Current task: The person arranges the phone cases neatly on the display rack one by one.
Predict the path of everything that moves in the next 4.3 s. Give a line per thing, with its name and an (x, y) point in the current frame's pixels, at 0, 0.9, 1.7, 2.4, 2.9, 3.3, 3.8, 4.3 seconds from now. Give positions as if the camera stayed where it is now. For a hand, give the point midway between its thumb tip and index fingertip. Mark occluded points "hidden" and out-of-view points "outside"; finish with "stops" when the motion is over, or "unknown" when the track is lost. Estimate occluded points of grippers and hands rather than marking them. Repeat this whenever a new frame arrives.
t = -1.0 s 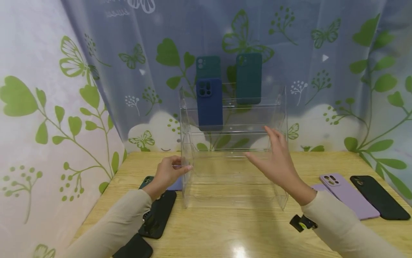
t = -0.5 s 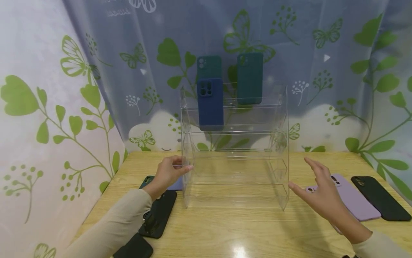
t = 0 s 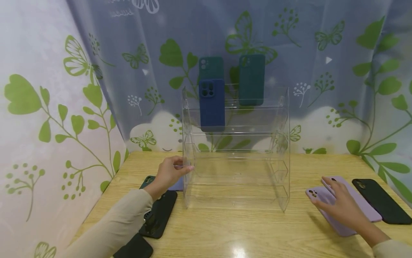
lilac phone case with small camera cutout: (330, 211) (326, 212) (328, 204) (323, 174) (310, 149) (294, 128) (275, 109) (262, 99)
right hand: (312, 184) (312, 198) (317, 189) (315, 161) (304, 137) (289, 121) (271, 105) (258, 96)

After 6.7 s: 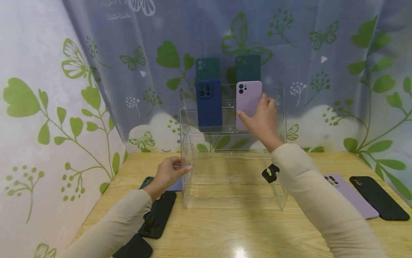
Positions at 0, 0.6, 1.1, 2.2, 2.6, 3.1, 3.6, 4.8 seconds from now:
lilac phone case with large camera cutout: (351, 196) (351, 196) (351, 196) (342, 196) (339, 196) (338, 196) (336, 191) (315, 159)
right hand: (249, 103) (267, 109) (305, 131) (329, 183) (327, 184) (327, 185) (327, 177) (311, 146)

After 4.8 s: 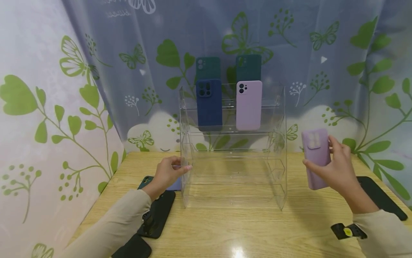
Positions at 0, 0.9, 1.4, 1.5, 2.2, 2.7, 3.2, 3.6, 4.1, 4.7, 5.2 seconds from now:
lilac phone case with large camera cutout: (317, 159) (267, 137) (236, 130) (231, 128) (214, 128) (208, 131) stops
right hand: (311, 146) (265, 126) (236, 120) (231, 118) (215, 119) (210, 122) (211, 126) (211, 128) (212, 131) (225, 137) (248, 145)

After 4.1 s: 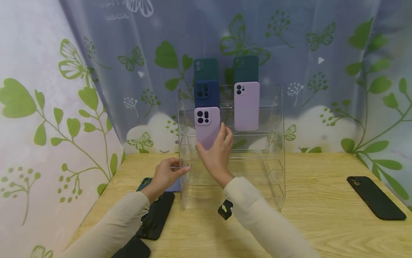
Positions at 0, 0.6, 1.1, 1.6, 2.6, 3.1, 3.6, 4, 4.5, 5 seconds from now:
black phone case: (376, 198) (376, 198) (376, 198) (376, 198) (376, 198) (370, 197) (368, 198) (366, 198) (361, 195) (350, 184)
right hand: (210, 132) (223, 138) (247, 146) (273, 157) (353, 176) (362, 182) unknown

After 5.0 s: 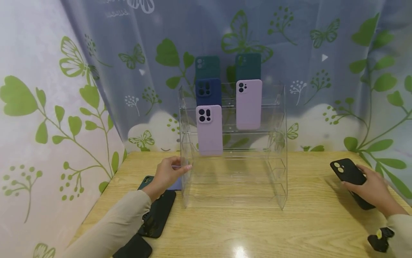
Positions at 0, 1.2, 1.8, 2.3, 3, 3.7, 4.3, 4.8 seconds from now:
black phone case: (353, 183) (312, 148) (275, 135) (257, 123) (249, 130) stops
right hand: (342, 168) (309, 137) (272, 125) (255, 116) (247, 121) (247, 122) (248, 122) (254, 124)

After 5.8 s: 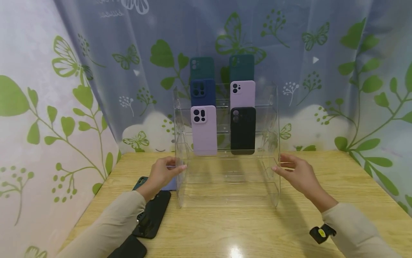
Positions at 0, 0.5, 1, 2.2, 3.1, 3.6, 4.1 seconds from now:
black phone case: (129, 248) (129, 248) (129, 248) (127, 242) (118, 229) stops
left hand: (184, 160) (184, 160) (173, 169) (135, 224) (127, 202) (125, 208) (128, 208)

